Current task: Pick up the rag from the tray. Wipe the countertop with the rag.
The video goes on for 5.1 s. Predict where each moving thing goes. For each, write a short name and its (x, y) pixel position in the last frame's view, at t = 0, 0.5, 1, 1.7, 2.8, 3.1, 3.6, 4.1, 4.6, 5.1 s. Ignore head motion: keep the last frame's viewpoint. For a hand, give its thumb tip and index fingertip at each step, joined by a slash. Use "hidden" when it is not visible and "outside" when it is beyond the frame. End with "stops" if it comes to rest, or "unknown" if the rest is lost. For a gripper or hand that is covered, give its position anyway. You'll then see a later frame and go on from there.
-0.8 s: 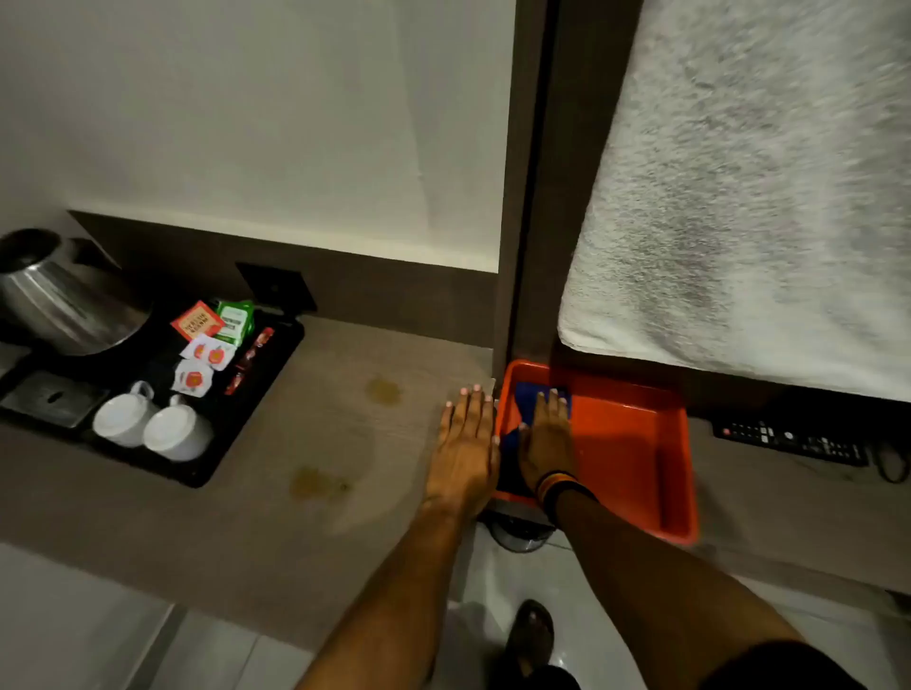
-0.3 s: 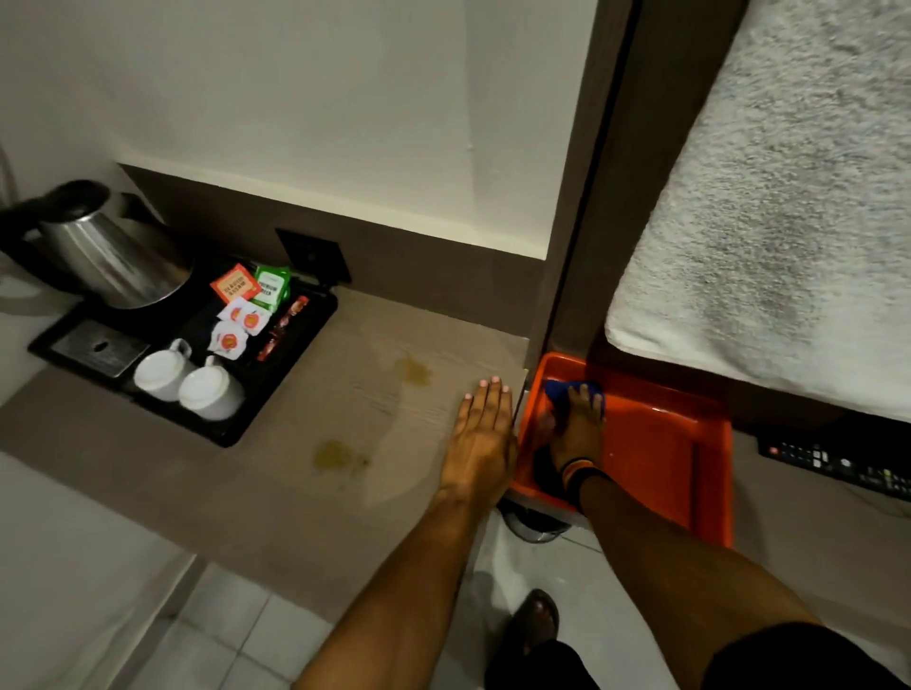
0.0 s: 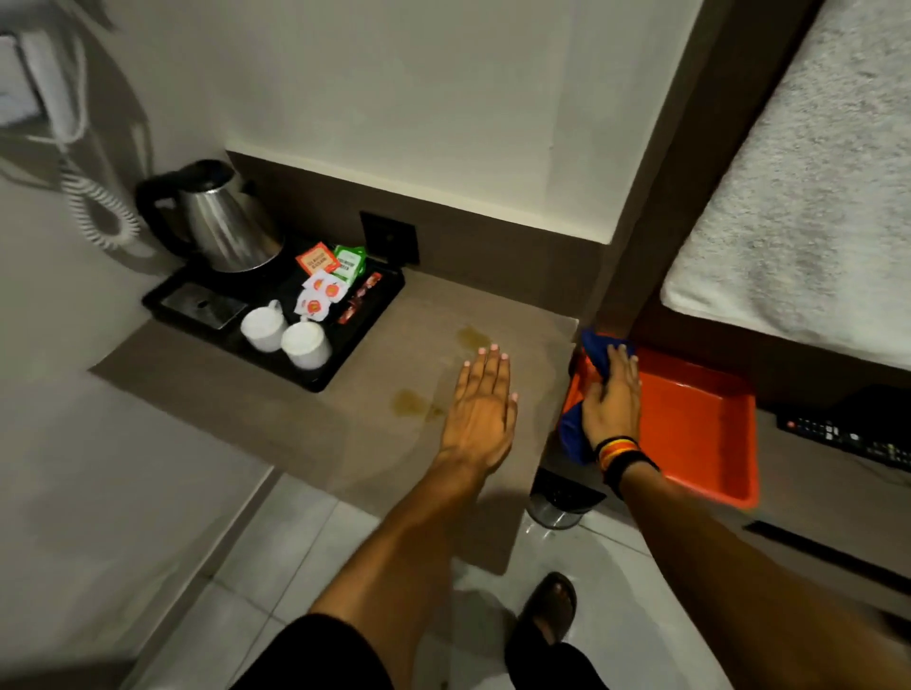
blue rag: (589, 394) (456, 499) (438, 454) (445, 441) (444, 470) (466, 409) (467, 383) (449, 365) (445, 466) (439, 506)
left hand: (511, 392)/(499, 352) (338, 458)/(318, 425) (336, 462)/(314, 438) (336, 456)/(314, 424) (364, 427)/(355, 388) (364, 418)/(356, 387) (367, 410)/(360, 378) stops
right hand: (599, 392)/(614, 351) (440, 474)/(455, 433) (414, 430)/(411, 405) (426, 421)/(424, 388) (421, 453)/(409, 422) (444, 388)/(442, 360) (449, 366)/(448, 342) (434, 350)/(430, 327) (425, 448)/(409, 420) (419, 491)/(400, 461)

